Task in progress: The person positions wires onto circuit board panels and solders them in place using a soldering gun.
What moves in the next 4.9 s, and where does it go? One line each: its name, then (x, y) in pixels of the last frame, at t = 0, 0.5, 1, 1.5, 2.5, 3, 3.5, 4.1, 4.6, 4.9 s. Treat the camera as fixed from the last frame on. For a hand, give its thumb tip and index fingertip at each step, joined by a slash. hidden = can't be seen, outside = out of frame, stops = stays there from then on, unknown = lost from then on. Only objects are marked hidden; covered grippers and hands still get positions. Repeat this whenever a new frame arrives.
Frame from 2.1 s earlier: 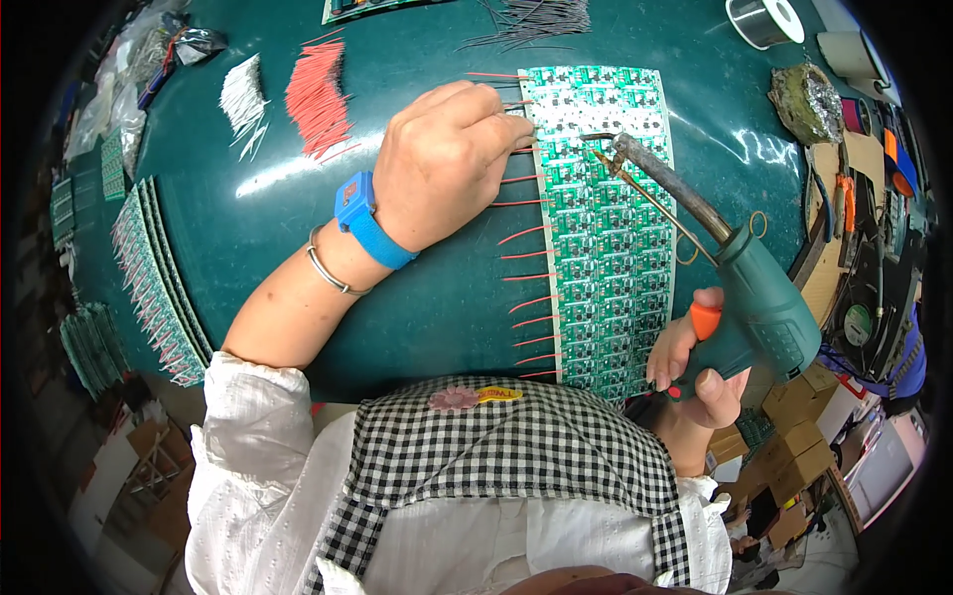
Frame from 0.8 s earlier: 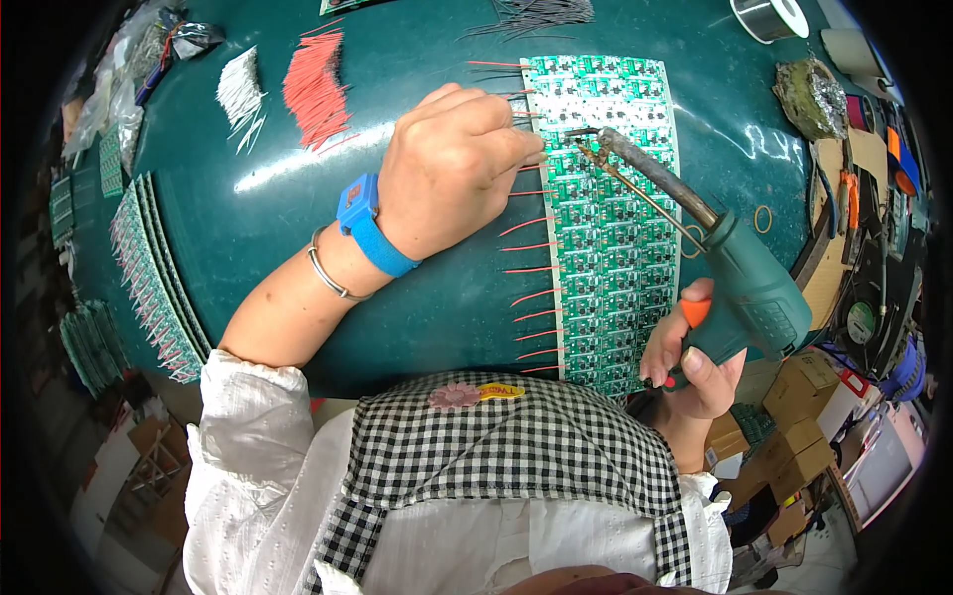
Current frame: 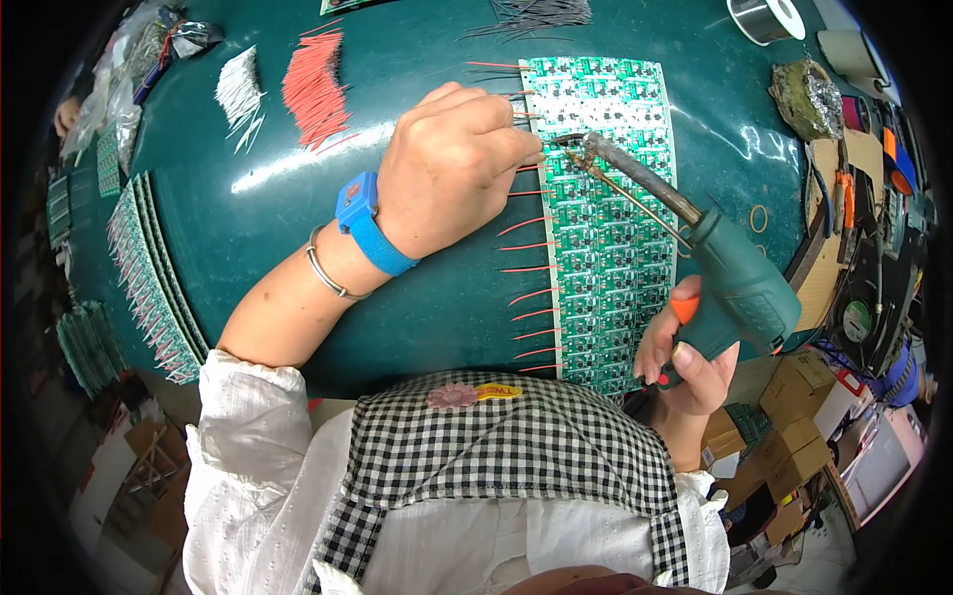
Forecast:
green soldering gun: (734, 272) (735, 272) (749, 276) (884, 300) (829, 256) (754, 254) (739, 241) (759, 263) (745, 265) (742, 256)
thin black wires: (546, 144) (547, 144) (549, 144) hidden hidden (639, 296) (628, 290) hidden hidden hidden
left hand: (525, 153)/(537, 143) (520, 151)/(537, 144) (522, 152)/(536, 146) (505, 152)/(514, 144) (510, 173)/(517, 162) (629, 294)/(632, 276) (616, 293)/(623, 275) (558, 211)/(577, 203) (509, 171)/(526, 168) (500, 153)/(522, 146)
right hand: (683, 346)/(679, 280) (683, 348)/(681, 286) (694, 349)/(693, 273) (838, 325)/(854, 257) (775, 292)/(795, 230) (636, 307)/(720, 235) (633, 287)/(701, 233) (701, 328)/(714, 250) (683, 340)/(700, 261) (688, 333)/(701, 257)

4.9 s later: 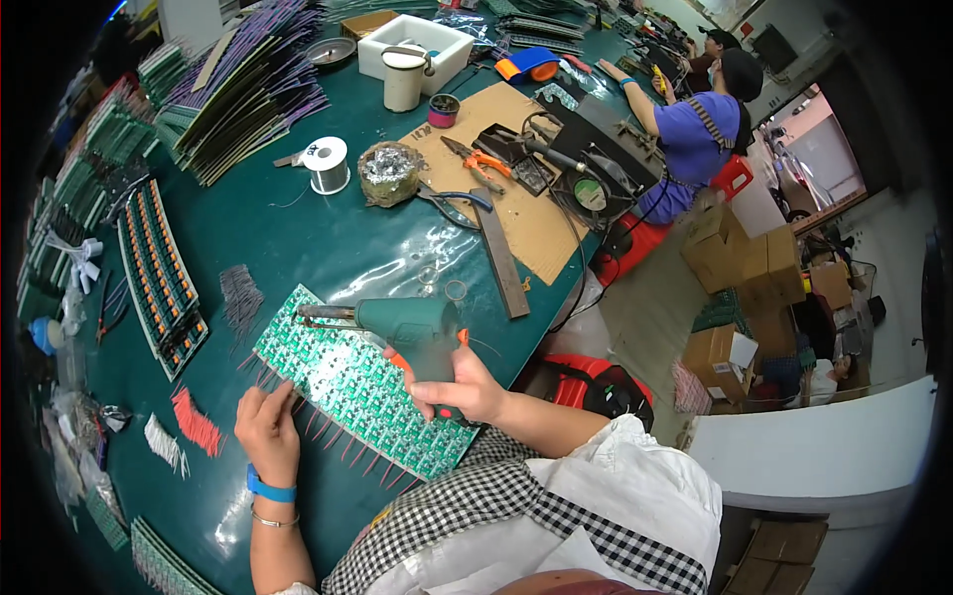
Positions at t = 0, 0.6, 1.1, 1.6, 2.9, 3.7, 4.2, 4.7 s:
green soldering gun: (402, 323) (400, 329) (398, 331) (399, 336) (435, 343) (425, 336) (430, 334) (432, 343)
right hand: (416, 389)/(390, 349) (412, 394)/(387, 355) (406, 394)/(384, 355) (411, 401)/(385, 363) (441, 411)/(431, 372) (437, 402)/(424, 368) (442, 404)/(426, 367) (444, 410)/(427, 372)

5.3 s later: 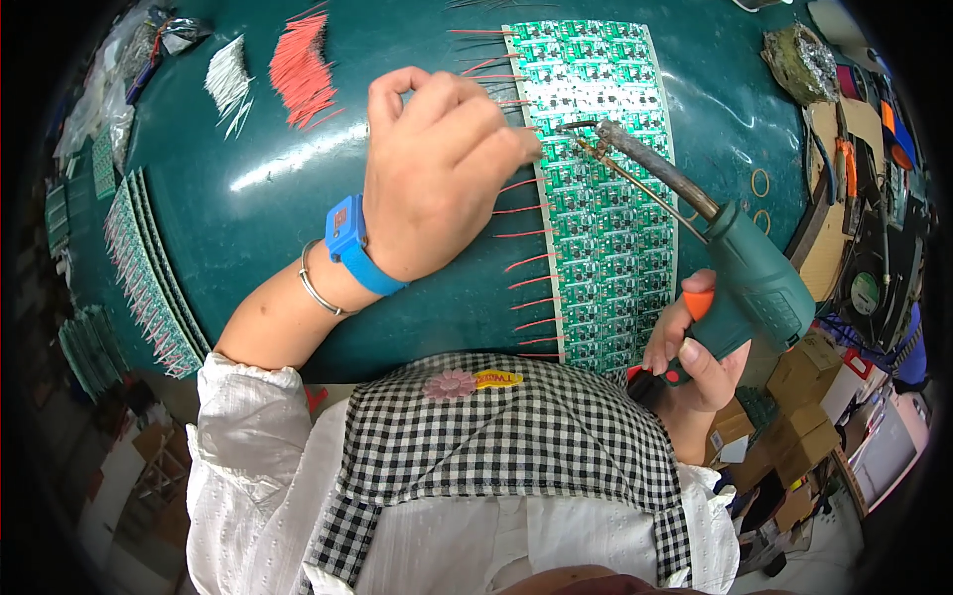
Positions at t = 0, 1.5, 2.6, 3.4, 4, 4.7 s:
green soldering gun: (750, 268) (737, 277) (876, 299) (791, 263) (748, 252) (729, 244)
left hand: (501, 146)/(520, 141) (511, 158)/(530, 157) (498, 157)/(515, 153) (492, 176)/(529, 175) (496, 187)/(524, 190) (506, 195)/(531, 201)
right hand: (689, 342)/(690, 273) (682, 353)/(681, 298) (830, 339)/(846, 254) (744, 321)/(757, 255) (694, 319)/(702, 244) (671, 303)/(685, 235)

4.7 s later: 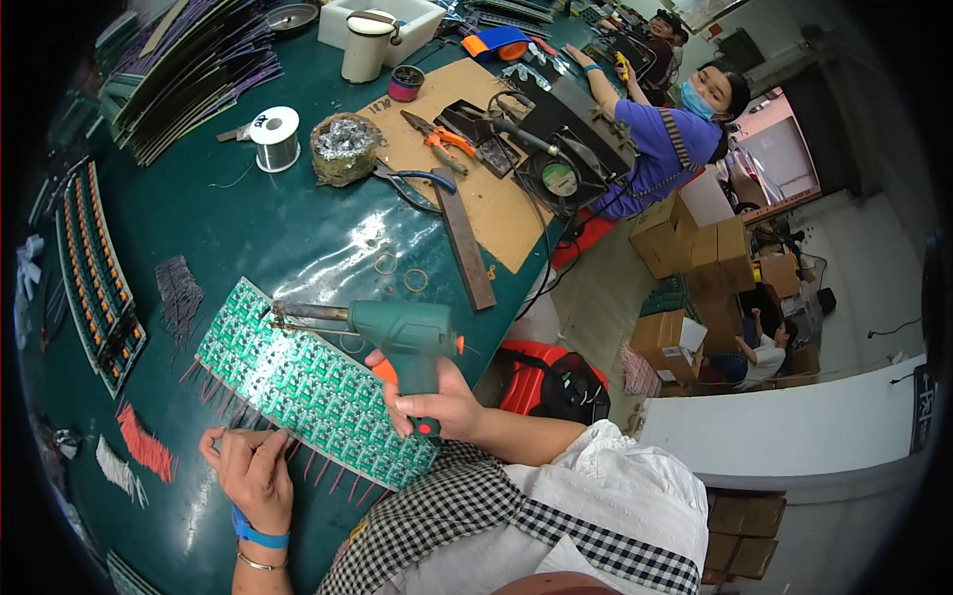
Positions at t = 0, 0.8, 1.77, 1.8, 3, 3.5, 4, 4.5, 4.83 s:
green soldering gun: (399, 329) (395, 327) (381, 327) (382, 326) (415, 303) (413, 306) (440, 322) (458, 353) (450, 374)
left hand: (276, 441)/(282, 435) (275, 442)/(284, 433) (269, 437)/(278, 427) (268, 438)/(276, 429) (294, 420)/(296, 418) (291, 419)/(295, 418) (295, 428)/(301, 426) (272, 432)/(278, 428) (284, 438)/(289, 434)
right hand: (400, 404)/(375, 357) (399, 403)/(369, 358) (391, 402)/(363, 357) (389, 403)/(361, 357) (416, 375)/(391, 326) (413, 379)/(386, 331) (432, 399)/(404, 346) (466, 427)/(424, 374) (465, 443)/(427, 398)

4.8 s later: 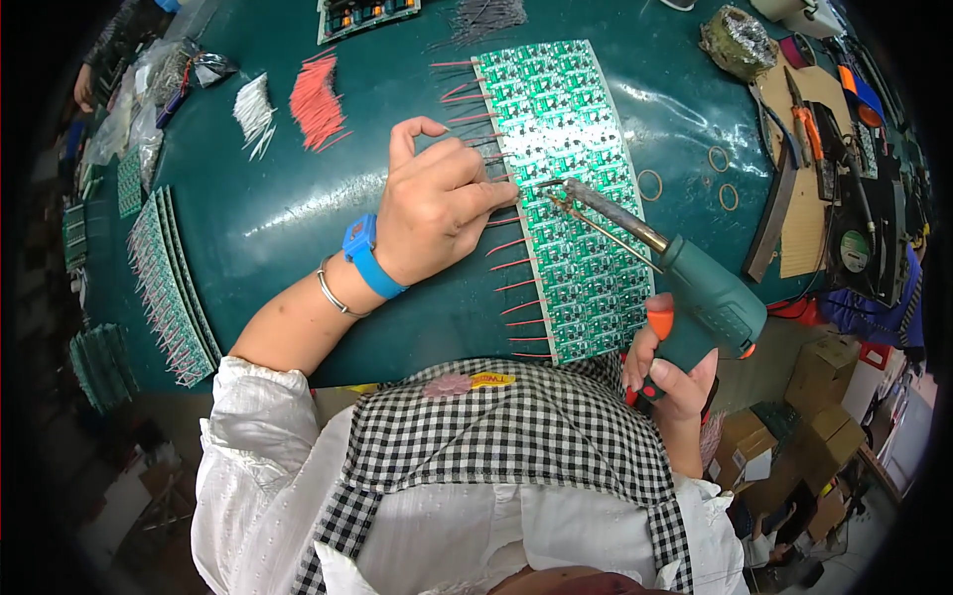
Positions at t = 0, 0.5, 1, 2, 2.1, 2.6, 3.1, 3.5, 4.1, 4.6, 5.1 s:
green soldering gun: (704, 293) (713, 283) (701, 271) (715, 263) (710, 263) (700, 266) (706, 263) (825, 253) (844, 228) (717, 294) (710, 281)
thin black wires: (523, 190) (522, 174) (522, 174) (522, 173) (522, 173) (521, 175) (507, 178) (496, 181) (478, 185) (526, 196) (526, 195)
right hand: (661, 361)/(657, 291) (659, 354)/(660, 289) (644, 342)/(649, 294) (664, 339)/(661, 282) (661, 339)/(658, 281) (646, 340)/(650, 298) (656, 338)/(653, 280) (780, 308)/(777, 230) (804, 260)/(798, 202) (671, 362)/(672, 299) (656, 353)/(660, 304)

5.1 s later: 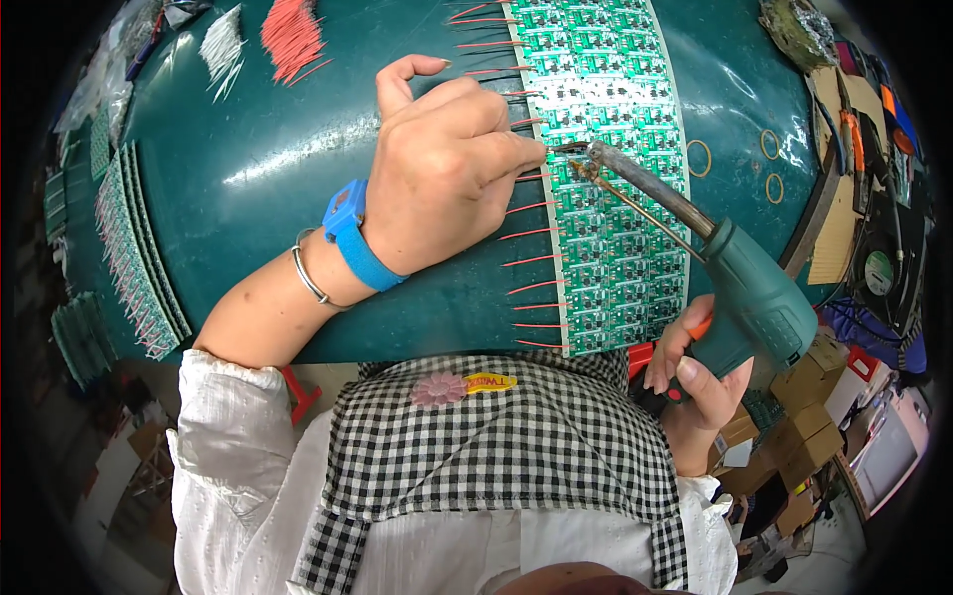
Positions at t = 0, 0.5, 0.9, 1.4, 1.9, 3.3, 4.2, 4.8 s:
green soldering gun: (752, 287) (767, 287) (753, 284) (804, 279) (914, 253) (748, 304) (772, 306) (768, 307)
thin black wires: (551, 152) (551, 149) (549, 149) (553, 148) hidden (554, 180) stops
left hand: (516, 150)/(537, 155) (518, 149)/(536, 157) (515, 150)/(537, 159) (518, 148)/(539, 154) (509, 160)/(522, 163) (521, 178)/(541, 184) stops
right hand: (684, 362)/(690, 301) (703, 367)/(702, 295) (689, 355)/(698, 304) (749, 356)/(745, 266) (879, 260)/(883, 200) (687, 378)/(690, 322) (715, 377)/(711, 310) (705, 375)/(705, 314)

